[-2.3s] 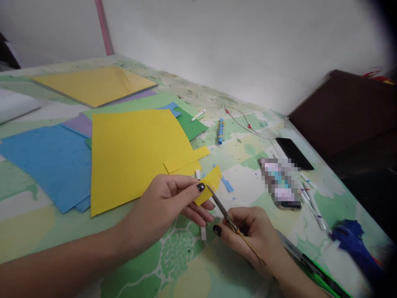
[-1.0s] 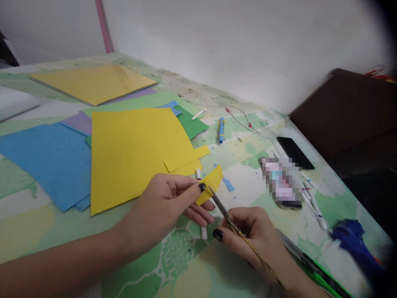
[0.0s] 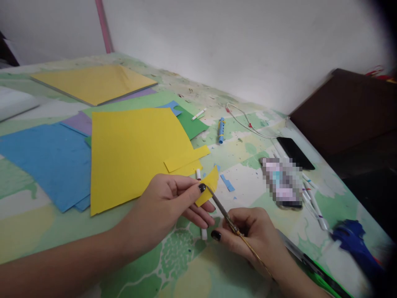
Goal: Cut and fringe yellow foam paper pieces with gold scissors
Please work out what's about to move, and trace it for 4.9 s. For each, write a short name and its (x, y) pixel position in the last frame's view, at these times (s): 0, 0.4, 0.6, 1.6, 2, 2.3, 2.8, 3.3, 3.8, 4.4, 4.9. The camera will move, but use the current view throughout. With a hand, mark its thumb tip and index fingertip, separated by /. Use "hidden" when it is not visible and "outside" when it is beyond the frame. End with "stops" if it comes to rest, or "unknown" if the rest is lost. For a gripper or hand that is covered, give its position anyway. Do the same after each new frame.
right hand: (213, 233)/(239, 242) (212, 236)/(239, 243) (212, 240)/(237, 244) (214, 235)/(238, 244) (212, 232)/(236, 243) (212, 235)/(238, 243) (213, 232)/(239, 243) (213, 234)/(239, 243) (215, 242)/(236, 244) (210, 238)/(235, 244) (209, 237)/(236, 243)

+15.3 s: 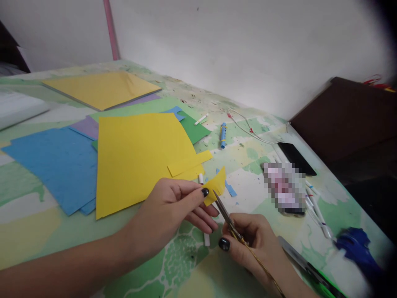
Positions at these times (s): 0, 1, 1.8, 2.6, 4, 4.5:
right hand: (215, 246)/(236, 249) (216, 238)/(233, 248) (210, 240)/(237, 248) (214, 243)/(236, 248) (213, 243)/(235, 249) (211, 240)/(237, 248)

